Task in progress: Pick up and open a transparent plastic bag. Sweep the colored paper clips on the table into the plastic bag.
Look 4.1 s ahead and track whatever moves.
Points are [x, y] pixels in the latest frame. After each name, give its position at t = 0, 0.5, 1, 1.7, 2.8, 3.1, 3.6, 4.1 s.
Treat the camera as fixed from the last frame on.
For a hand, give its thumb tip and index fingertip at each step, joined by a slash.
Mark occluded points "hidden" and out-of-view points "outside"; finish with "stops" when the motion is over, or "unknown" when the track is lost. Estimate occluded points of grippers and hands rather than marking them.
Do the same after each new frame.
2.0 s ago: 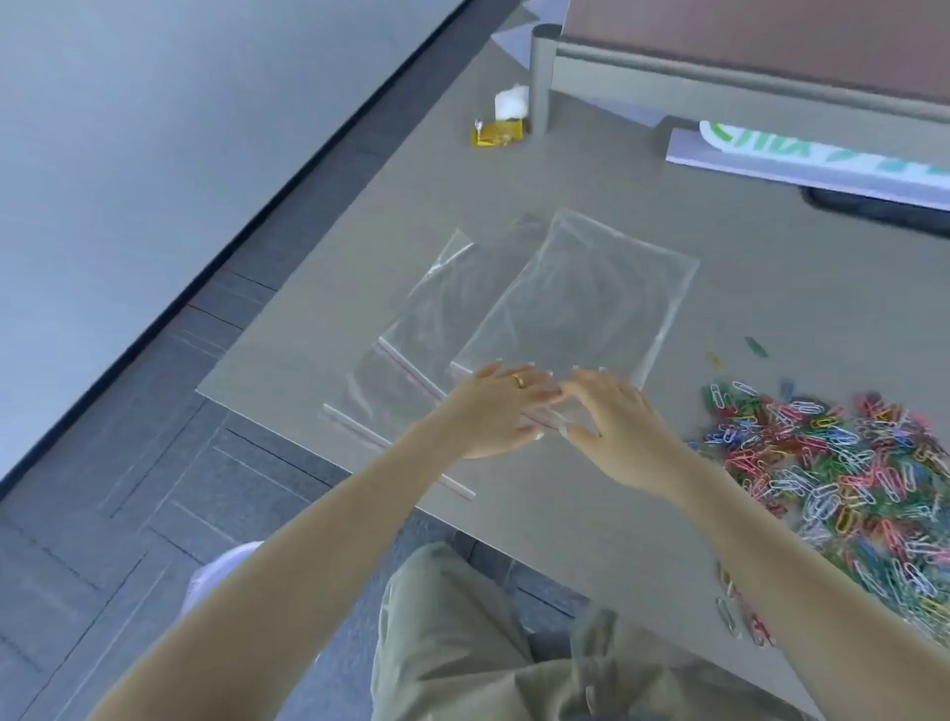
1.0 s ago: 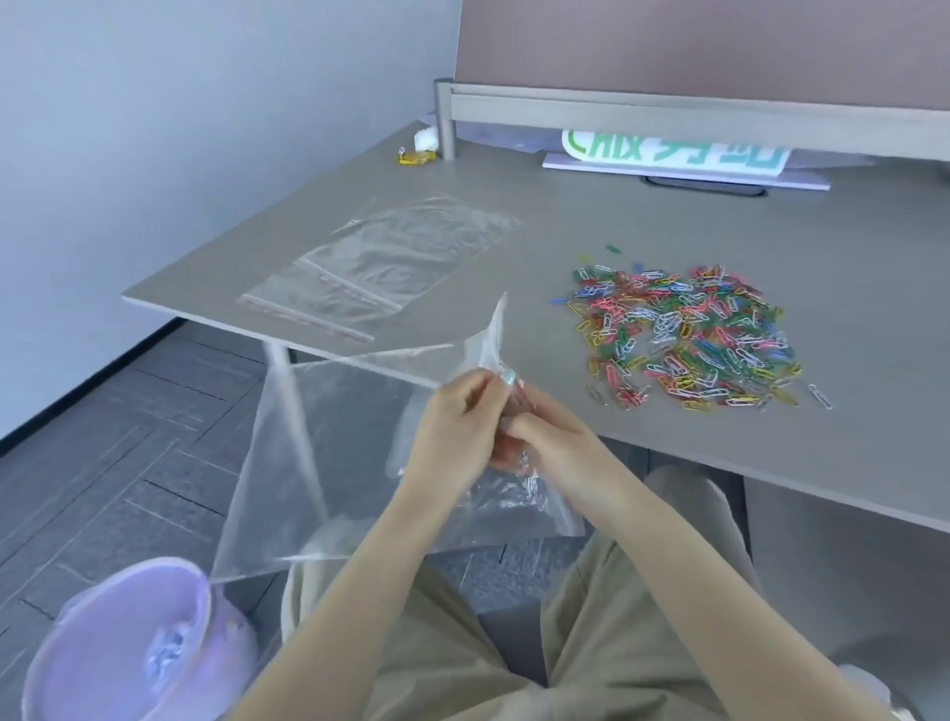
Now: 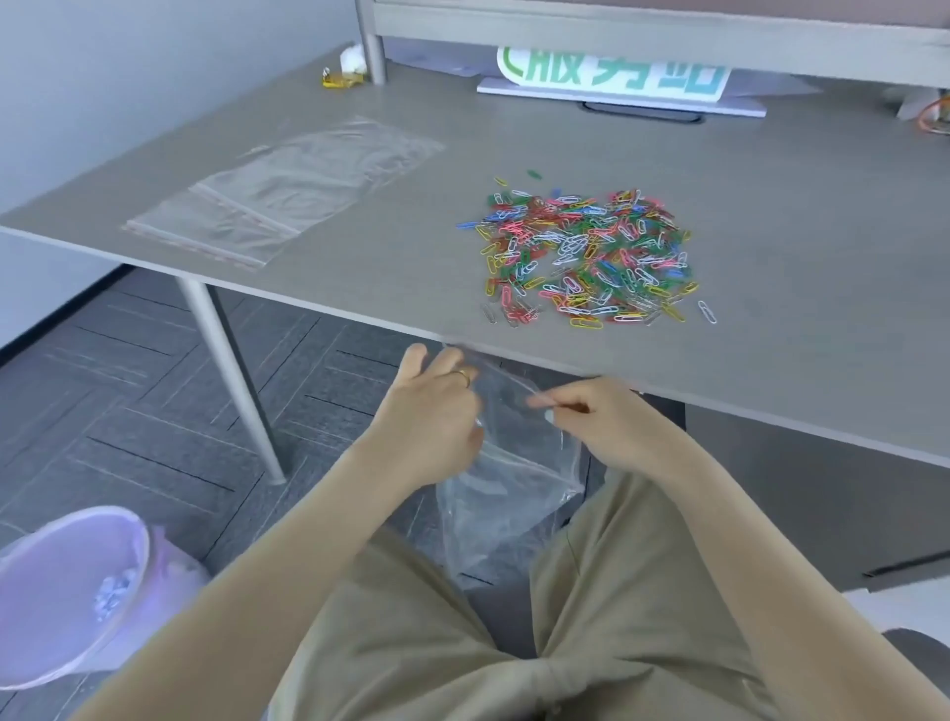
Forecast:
transparent plastic zip bag: [502, 468] [525, 486] [520, 484] [589, 460] [610, 450] [615, 448] [631, 449] [624, 454]
left hand: [473, 416]/[468, 418] [521, 468]/[459, 471] [532, 449]/[506, 459] [585, 470]/[585, 437] [597, 436]/[606, 435] [592, 426]/[602, 435] [614, 439]/[632, 439] [608, 429]/[626, 430]
right hand: [553, 404]/[524, 393] [608, 411]/[586, 401] [549, 480]/[538, 439] [657, 441]/[633, 458] [657, 424]/[620, 415] [765, 324]/[721, 300] [694, 354]/[652, 302] [683, 315]/[658, 275]

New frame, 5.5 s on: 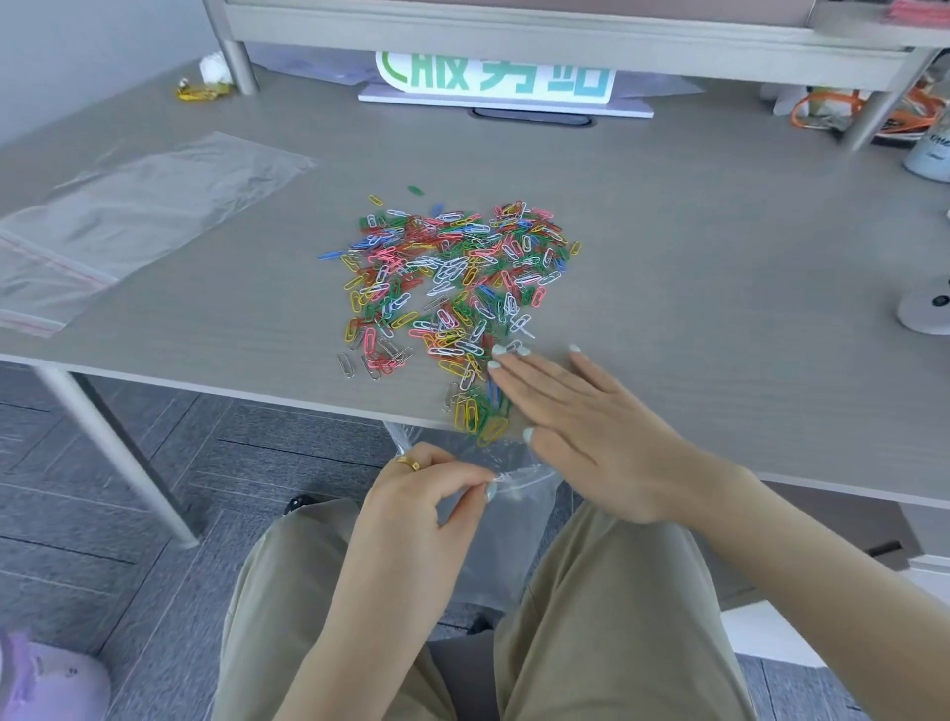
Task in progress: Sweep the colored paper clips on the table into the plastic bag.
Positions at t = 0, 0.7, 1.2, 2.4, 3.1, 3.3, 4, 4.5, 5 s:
transparent plastic zip bag: [502, 523] [487, 519] [479, 524] [442, 508] [429, 511] [424, 505] [428, 511] [459, 528] [448, 522]
pile of colored paper clips: [453, 297] [450, 290] [444, 291] [444, 286] [438, 282] [437, 277] [448, 281] [444, 282] [452, 273]
left hand: [485, 486]/[497, 485] [469, 483]/[482, 483] [459, 482]/[474, 480] [414, 470]/[432, 464] [405, 466]/[423, 460] [399, 461]/[416, 457] [411, 462]/[430, 455] [450, 490]/[468, 492] [433, 482]/[452, 479]
right hand: [537, 425]/[491, 356] [531, 343]/[510, 301] [507, 457]/[455, 393] [474, 344]/[441, 299] [413, 326]/[359, 319] [378, 335]/[333, 353] [468, 366]/[409, 360] [511, 446]/[463, 380] [457, 348]/[417, 310]

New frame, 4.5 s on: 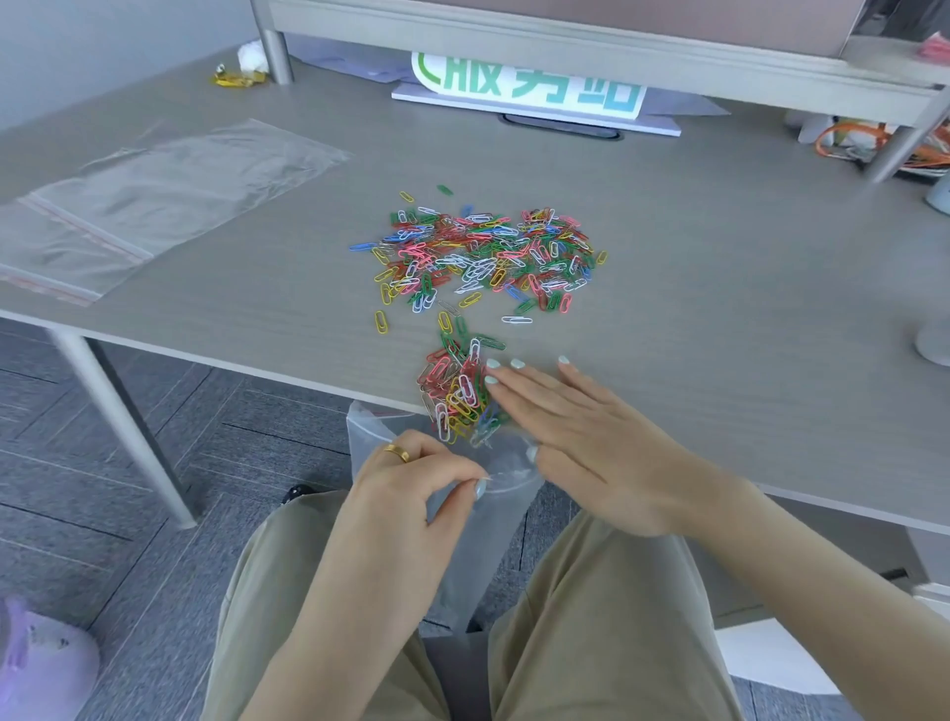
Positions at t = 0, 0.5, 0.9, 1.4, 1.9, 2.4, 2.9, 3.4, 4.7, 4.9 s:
transparent plastic zip bag: [482, 520] [471, 513] [465, 511] [467, 507] [466, 514] [453, 505] [472, 495] [472, 467] [485, 493] [494, 494]
pile of colored paper clips: [478, 279] [483, 273] [486, 262] [485, 262] [485, 260] [486, 257] [474, 260] [483, 264] [439, 298] [444, 304]
left hand: [476, 482]/[492, 486] [459, 473]/[476, 472] [451, 465]/[468, 466] [458, 471]/[472, 471] [459, 472]/[474, 472] [444, 467]/[464, 449] [461, 463]/[478, 465] [472, 457]/[479, 448] [488, 469]/[502, 473] [495, 474]/[507, 447]
right hand: [537, 444]/[490, 377] [486, 346]/[447, 305] [479, 419]/[428, 377] [531, 369]/[493, 322] [496, 470]/[452, 390] [432, 421]/[395, 391] [551, 242]/[533, 230] [537, 189]/[519, 203] [548, 359]/[506, 332] [591, 368]/[556, 328]

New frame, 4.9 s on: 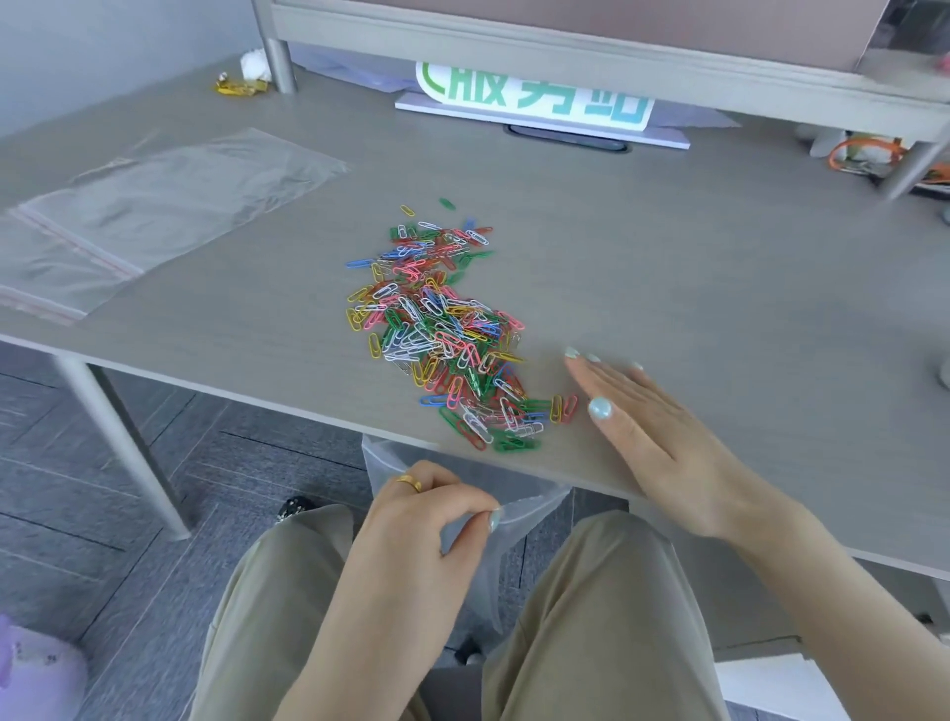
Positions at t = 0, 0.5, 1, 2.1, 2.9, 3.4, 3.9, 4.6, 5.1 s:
transparent plastic zip bag: [493, 538] [491, 564] [489, 542] [472, 543] [463, 526] [451, 529] [442, 543] [437, 522] [417, 530]
pile of colored paper clips: [442, 330] [445, 334] [442, 329] [439, 328] [432, 317] [424, 323] [419, 315] [415, 323] [408, 328]
left hand: [494, 517]/[507, 486] [500, 521]/[508, 506] [485, 512]/[499, 488] [469, 493]/[485, 491] [460, 490]/[473, 483] [449, 488]/[466, 486] [449, 494]/[461, 483] [434, 490]/[451, 487] [414, 485]/[431, 477]
right hand: [598, 404]/[561, 355] [512, 504]/[502, 424] [562, 431]/[529, 353] [514, 453]/[483, 370] [526, 334]/[514, 297] [499, 450]/[463, 369] [462, 497]/[428, 404] [464, 401]/[448, 344] [476, 449]/[452, 366]

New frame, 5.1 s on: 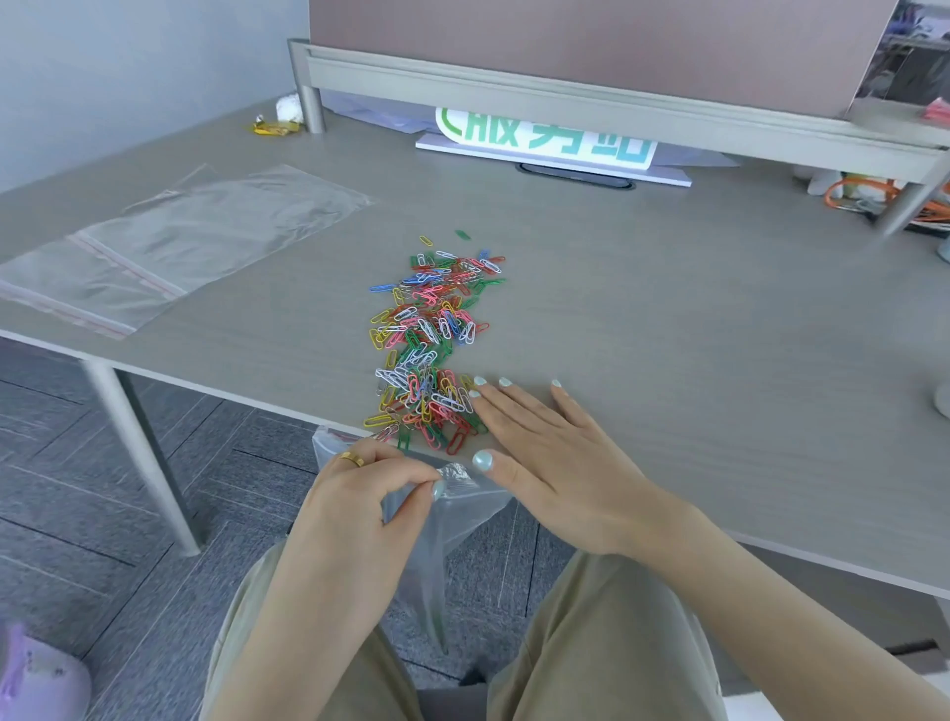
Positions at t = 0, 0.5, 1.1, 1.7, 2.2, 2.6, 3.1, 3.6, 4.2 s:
transparent plastic zip bag: [433, 532] [427, 541] [426, 539] [411, 534] [403, 539] [403, 529] stops
pile of colored paper clips: [429, 345] [427, 340] [423, 343] [420, 339] [418, 329] [422, 315] [424, 316] [424, 312] [427, 307]
left hand: [431, 489]/[447, 484] [432, 489]/[446, 486] [430, 487]/[444, 486] [409, 489]/[426, 488] [403, 481]/[421, 476] [405, 483]/[421, 480] [402, 474]/[415, 475] [412, 482]/[429, 479] [414, 484]/[429, 482]
right hand: [490, 456]/[467, 382] [451, 517]/[430, 432] [445, 486]/[442, 403] [448, 407]/[449, 354] [437, 513]/[416, 423] [409, 397]/[394, 354] [405, 362]/[378, 357] [450, 406]/[415, 384] [415, 420]/[393, 377]

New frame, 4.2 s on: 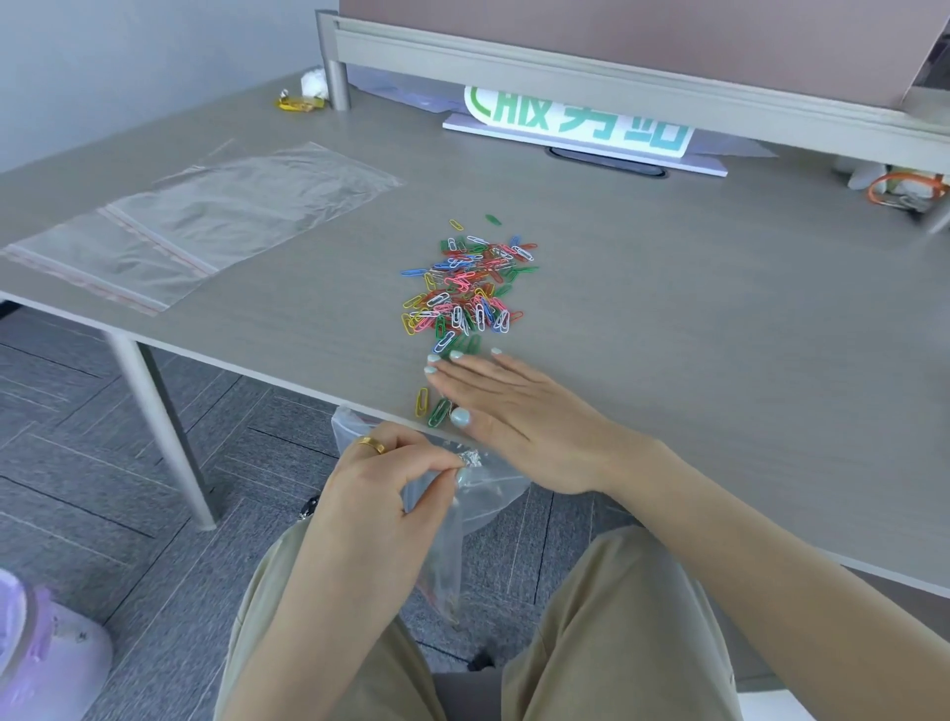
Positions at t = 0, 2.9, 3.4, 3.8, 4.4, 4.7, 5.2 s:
transparent plastic zip bag: [450, 517] [457, 486] [468, 503] stops
pile of colored paper clips: [468, 294] [477, 326] [480, 343] [483, 349] [482, 339] [480, 330] [481, 319]
left hand: [456, 474]/[469, 473] [461, 459]/[469, 452] [469, 472]/[481, 471] [474, 475]/[487, 472] [472, 471]/[483, 452] [469, 469]/[483, 462] [464, 467]/[476, 466]
right hand: [455, 409]/[429, 364] [484, 366]/[441, 356] [508, 401]/[467, 368] [553, 422]/[519, 355] [488, 506]/[463, 399] [478, 429]/[457, 352] [464, 394]/[436, 342]

